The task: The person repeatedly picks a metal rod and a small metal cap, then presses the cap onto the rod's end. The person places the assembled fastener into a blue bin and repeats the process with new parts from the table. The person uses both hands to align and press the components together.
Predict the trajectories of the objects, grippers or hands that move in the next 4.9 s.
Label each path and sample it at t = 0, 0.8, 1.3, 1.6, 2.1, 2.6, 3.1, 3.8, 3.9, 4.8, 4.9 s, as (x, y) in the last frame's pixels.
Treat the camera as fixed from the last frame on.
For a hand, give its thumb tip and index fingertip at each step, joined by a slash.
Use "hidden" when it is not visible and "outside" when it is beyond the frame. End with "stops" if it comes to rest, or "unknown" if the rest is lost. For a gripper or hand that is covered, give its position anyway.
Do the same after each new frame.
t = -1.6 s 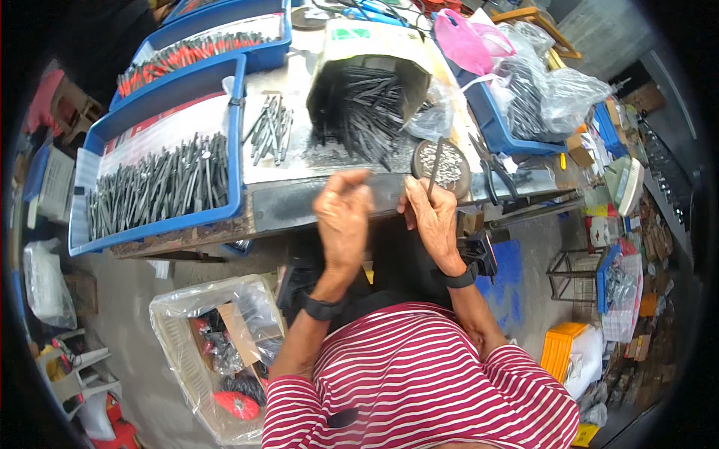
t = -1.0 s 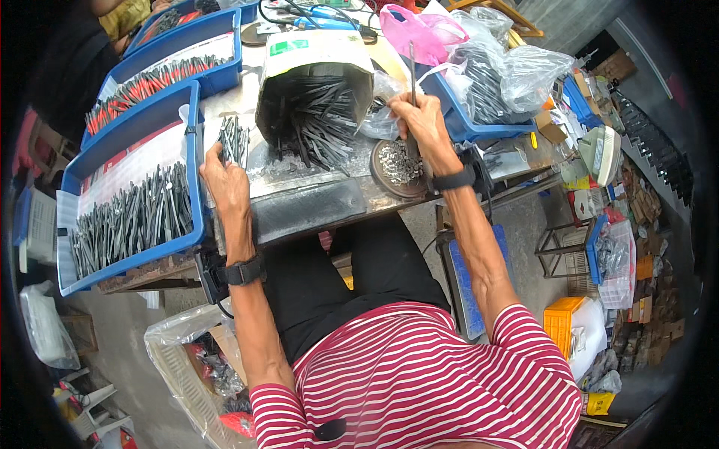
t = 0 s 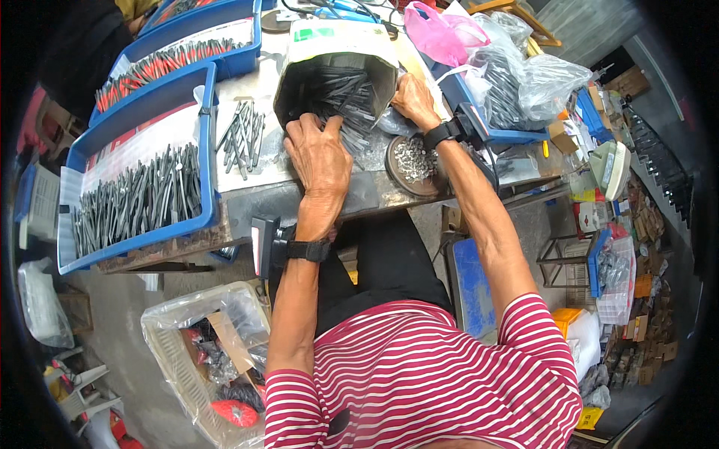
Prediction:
metal file with dark handle: (408, 85) (417, 81) (434, 135) (417, 150) (395, 141) (379, 141) (383, 131) (398, 125) (400, 124) (405, 147) (404, 148)
thin dark metal rod: hidden hidden (367, 157) (356, 164) (356, 166) (348, 168) (355, 148) (360, 147) (362, 148) (370, 153) (372, 157)
left hand: (334, 138)/(340, 121) (332, 140)/(344, 126) (350, 156)/(354, 150) (340, 153)/(342, 147) (341, 157)/(342, 149) (355, 163)/(349, 144) (359, 160)/(349, 138) (357, 157)/(355, 150) (357, 157)/(355, 152) (363, 159)/(364, 145) (369, 162)/(370, 150)
right hand: (396, 93)/(402, 94) (402, 92)/(406, 97) (412, 144)/(411, 146) (393, 166)/(394, 165) (377, 169)/(381, 171) (367, 168)/(371, 169) (370, 160)/(366, 150) (371, 153)/(367, 146) (370, 151)/(368, 143) (378, 164)/(373, 159) (377, 168)/(375, 163)

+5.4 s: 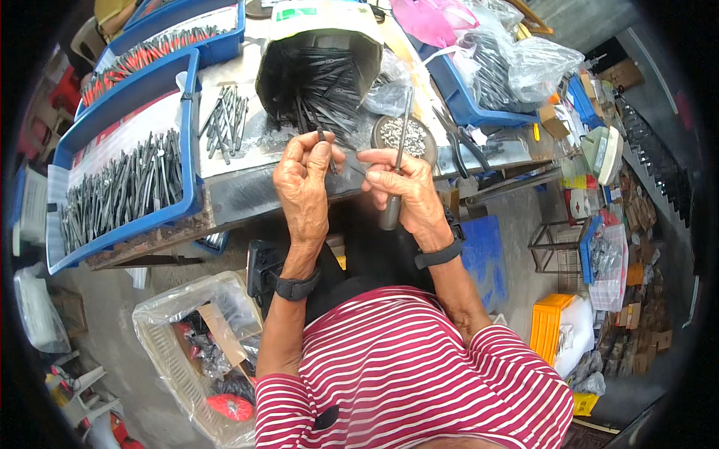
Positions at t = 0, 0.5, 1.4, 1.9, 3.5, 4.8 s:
metal file with dark handle: (399, 157) (400, 169) (432, 166) (433, 167) (442, 175) (438, 177)
thin dark metal rod: (327, 149) (360, 192) (392, 189) (394, 191) (393, 200) (390, 205)
left hand: (327, 143)/(333, 138) (361, 175)/(368, 173) (385, 201)/(386, 195) (387, 202)/(388, 196) (384, 210)/(388, 203) (385, 210)/(386, 206)
right hand: (372, 174)/(362, 156) (377, 198)/(369, 178) (411, 167)/(408, 172) (408, 167)/(407, 173) (410, 176)/(407, 181) (398, 183)/(404, 192)

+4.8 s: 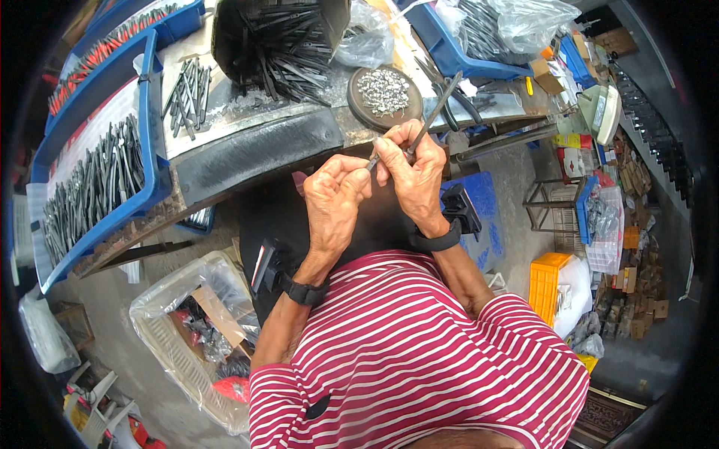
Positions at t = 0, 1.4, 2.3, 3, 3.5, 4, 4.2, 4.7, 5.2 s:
metal file with dark handle: (425, 129) (394, 127) (420, 105) (414, 126) (413, 119) (412, 118) (415, 118) (413, 128) (412, 138)
thin dark metal rod: (372, 164) (355, 153) (364, 137) (358, 144) (358, 143) (360, 142) (361, 143) (362, 143) (353, 139)
left hand: (368, 169)/(369, 165) (353, 157)/(354, 154) (356, 151)/(358, 147) (352, 153)/(355, 146) (354, 156)/(353, 147) (357, 159)/(354, 150) (358, 160)/(355, 151) (352, 162)/(350, 155) (345, 158)/(350, 152)
right hand: (380, 138)/(387, 148) (388, 133)/(391, 119) (391, 123)/(395, 125) (369, 145)/(365, 137) (367, 146)/(378, 139) (369, 145)/(379, 138) (367, 148)/(382, 140) (373, 150)/(385, 140) (377, 150)/(381, 136)

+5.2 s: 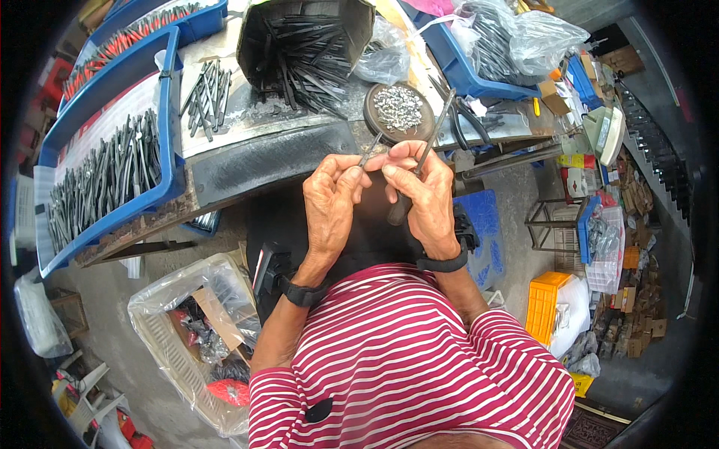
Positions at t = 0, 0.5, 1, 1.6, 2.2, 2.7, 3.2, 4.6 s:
metal file with dark handle: (425, 155) (421, 153) (429, 143) (432, 143) (421, 142) (416, 142) (415, 139) (502, 94)
thin dark metal rod: (367, 153) (372, 162) (378, 163) (378, 166) (372, 165) (372, 168) (372, 164) (393, 139)
left hand: (359, 170)/(364, 165) (366, 176)/(365, 166) (367, 178)/(369, 169) (364, 179)/(373, 170) (358, 185)/(365, 166) (358, 187)/(366, 170) (360, 173)/(367, 165) (385, 143)/(385, 140)
right hand: (392, 164)/(395, 151) (392, 154)/(383, 145) (392, 146)/(384, 148) (389, 149)/(382, 153) (384, 151)/(376, 155) (380, 156)/(377, 162) (380, 149)/(377, 157) (476, 86)/(466, 79)

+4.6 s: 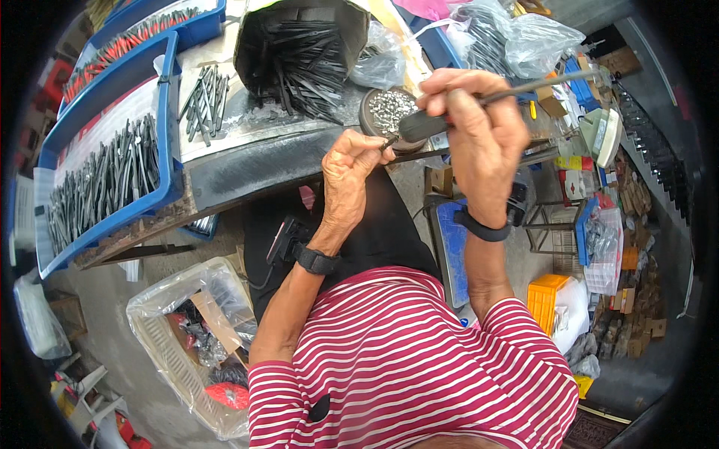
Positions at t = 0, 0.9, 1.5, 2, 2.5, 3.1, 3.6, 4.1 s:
metal file with dark handle: (494, 98) (493, 115) (436, 148) (417, 140) (374, 130) (398, 118) (422, 152) (413, 164)
thin dark metal rod: (388, 144) (388, 139) (375, 148) (357, 159) (351, 159) (361, 160) stops
left hand: (380, 147)/(380, 145) (382, 145)/(383, 139) (370, 156)/(370, 147) (355, 165)/(355, 156) (347, 168)/(348, 157) (355, 171)/(357, 160) stops
right hand: (468, 90)/(458, 83) (455, 110)/(452, 105) (403, 153)/(403, 140) (403, 145)/(404, 133) (383, 147)/(389, 133) (386, 139)/(393, 136) (368, 164)/(372, 158) (364, 167)/(371, 158)

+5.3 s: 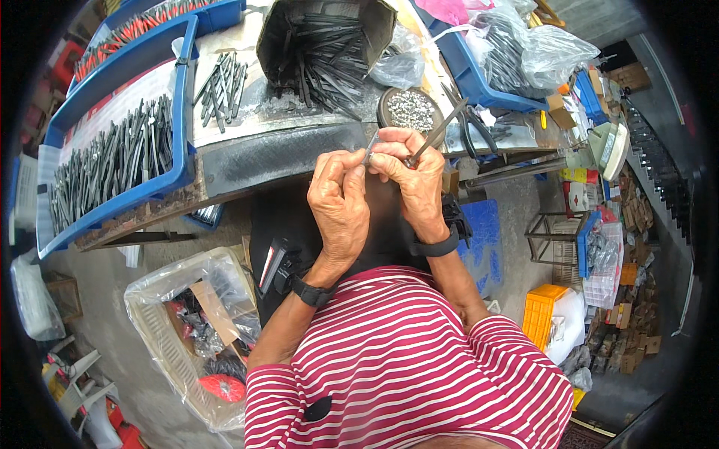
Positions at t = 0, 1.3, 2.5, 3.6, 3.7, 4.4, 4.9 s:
metal file with dark handle: (431, 139) (437, 125) (403, 140) (359, 146) (357, 145) (322, 184) (329, 178)
thin dark metal rod: (370, 150) (370, 130) (361, 142) (227, 75) (225, 72) hidden hidden
left hand: (360, 166)/(365, 156) (356, 147)/(361, 139) (357, 148)/(359, 139) (232, 109)/(225, 79) (231, 110)/(223, 77) (478, 237)/(471, 223) (481, 244)/(473, 228)
right hand: (375, 154)/(380, 135) (378, 132)/(381, 116) (367, 140)/(368, 146) (348, 150)/(360, 165) (347, 151)/(363, 163) (329, 190)/(340, 184) (331, 185)/(342, 185)

